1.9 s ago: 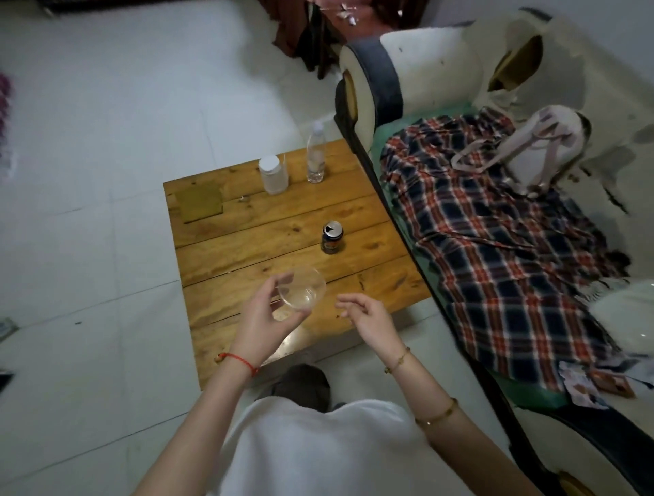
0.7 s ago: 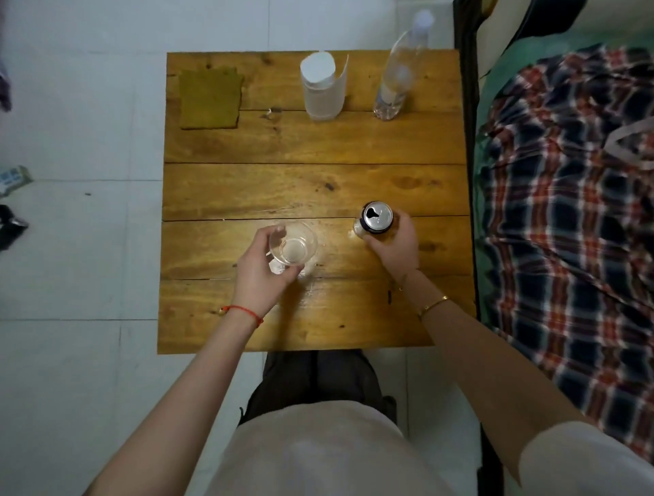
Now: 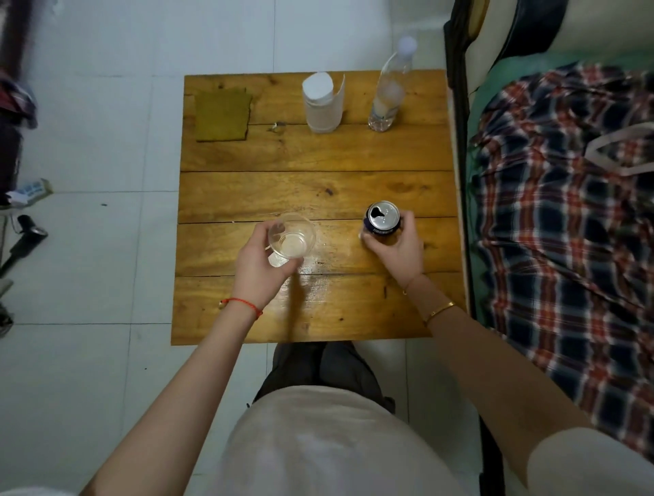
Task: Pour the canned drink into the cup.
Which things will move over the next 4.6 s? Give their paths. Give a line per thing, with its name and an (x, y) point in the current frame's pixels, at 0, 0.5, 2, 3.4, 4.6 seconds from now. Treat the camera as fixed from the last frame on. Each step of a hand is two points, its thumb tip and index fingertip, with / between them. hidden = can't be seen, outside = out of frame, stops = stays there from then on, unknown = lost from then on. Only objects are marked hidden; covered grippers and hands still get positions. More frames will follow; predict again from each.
clear plastic cup: (292, 238) (295, 221) (301, 198) (281, 203) (289, 201)
blue Pepsi can: (381, 221) (411, 215) (361, 182) (340, 182) (344, 177)
left hand: (302, 259)/(284, 225) (309, 253)/(286, 199) (312, 237)/(289, 177) (298, 241)/(270, 181) (303, 236)/(279, 179)
right hand: (361, 236)/(385, 215) (384, 234)/(412, 165) (370, 208)/(376, 121) (356, 210)/(361, 120) (361, 203)/(362, 113)

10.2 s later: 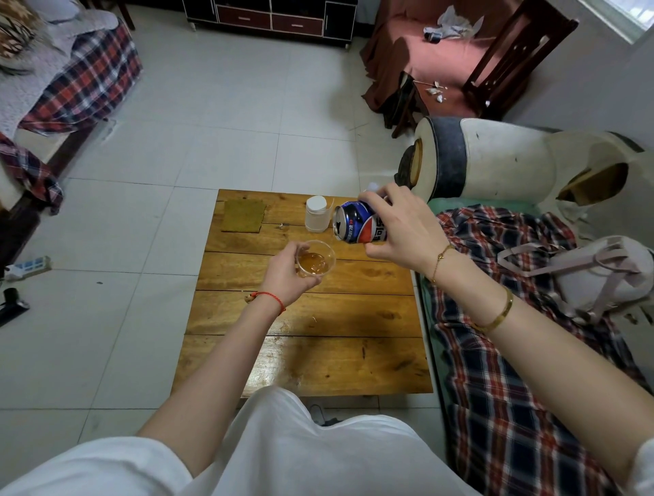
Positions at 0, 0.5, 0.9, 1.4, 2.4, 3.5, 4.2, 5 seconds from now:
clear plastic cup: (314, 260) (315, 260) (318, 259) (320, 259) (319, 260) (316, 253) (283, 277) (289, 309)
blue Pepsi can: (360, 222) (359, 222) (361, 220) (362, 221) (364, 220) (365, 223) (352, 276) (344, 307)
left hand: (323, 280)/(309, 248) (324, 279)/(309, 247) (326, 278)/(312, 246) (327, 279)/(314, 247) (328, 280)/(314, 248) (327, 268)/(312, 239) (297, 286)/(283, 264) (300, 316)/(289, 295)
right hand: (366, 244)/(364, 200) (367, 242)/(363, 198) (368, 242)/(365, 197) (370, 243)/(366, 197) (372, 239)/(368, 196) (356, 243)/(366, 207) (343, 291)/(353, 270) (336, 318)/(348, 299)

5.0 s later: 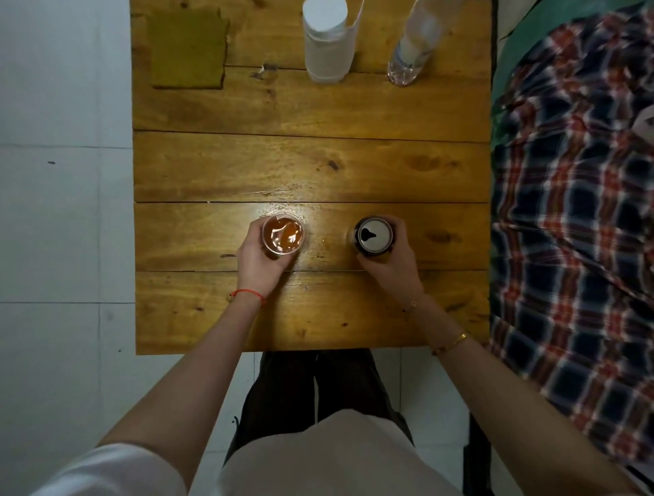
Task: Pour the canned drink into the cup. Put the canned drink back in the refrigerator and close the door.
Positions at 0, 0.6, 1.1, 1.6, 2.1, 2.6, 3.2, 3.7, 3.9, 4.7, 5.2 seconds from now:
blue Pepsi can: (372, 236) (371, 237) (371, 237) (374, 239) (372, 292) (192, 444) outside outside outside outside hidden
left hand: (300, 254)/(278, 219) (305, 264)/(273, 217) (317, 272)/(321, 256) (341, 249)/(347, 251) (326, 284)/(347, 291) (188, 408)/(216, 394) outside outside outside outside outside
right hand: (358, 257)/(380, 223) (356, 258)/(382, 219) (362, 257)/(381, 224) (363, 260)/(385, 226) (365, 322)/(386, 259) (210, 474)/(196, 381) outside outside outside outside unknown

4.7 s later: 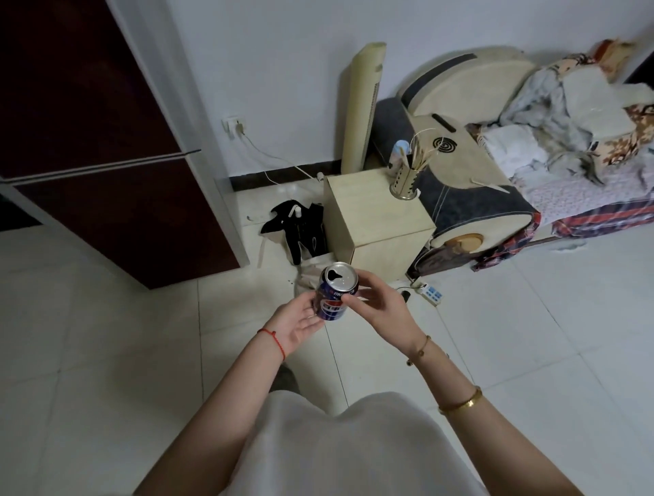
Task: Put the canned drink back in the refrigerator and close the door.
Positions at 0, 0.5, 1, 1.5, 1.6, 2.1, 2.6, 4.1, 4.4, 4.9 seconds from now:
blue Pepsi can: (335, 291) (274, 174) (193, 134) (136, 126) (118, 121) outside outside outside outside outside
dark red upper refrigerator door: (82, 82) (82, 82) (82, 82) (82, 82) (82, 82) (82, 82) (82, 82) outside outside (118, 14)
left hand: (320, 293)/(323, 302) (268, 185)/(272, 195) (189, 154)/(200, 154) (158, 148)/(136, 135) (142, 134)/(113, 124) (11, 136)/outside outside outside outside outside
right hand: (343, 297)/(347, 273) (279, 180)/(288, 166) (201, 137)/(205, 125) (141, 122)/(137, 111) (126, 121)/(123, 110) outside outside outside outside outside

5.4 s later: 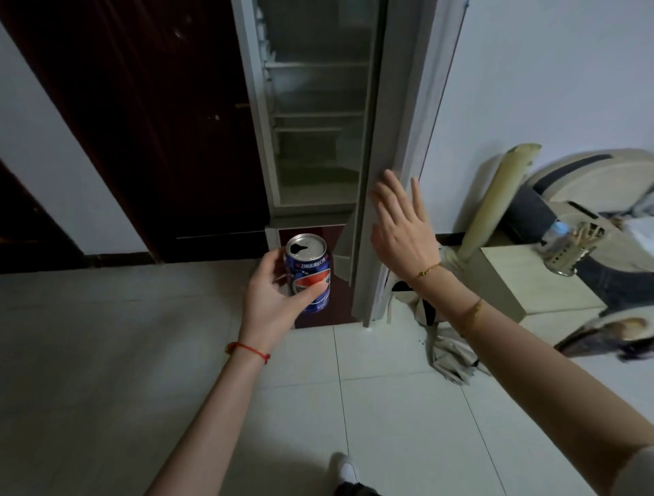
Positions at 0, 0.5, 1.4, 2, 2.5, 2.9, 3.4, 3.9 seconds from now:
blue Pepsi can: (308, 273) (379, 269) (554, 136) (581, 105) (569, 126) (560, 130) (542, 130) (542, 130)
dark red upper refrigerator door: (399, 148) (455, 155) (539, 115) (538, 112) (528, 110) (524, 111) (525, 111) (514, 125)
left hand: (324, 288)/(295, 249) (396, 284)/(368, 241) (567, 152)/(542, 114) (585, 118)/(578, 87) (570, 138)/(570, 111) (564, 141)/(564, 116) (549, 152)/(512, 113) (501, 174)/(464, 142)
right hand: (384, 219)/(380, 187) (465, 228)/(475, 194) outside outside outside outside outside (626, 173)/(621, 172)

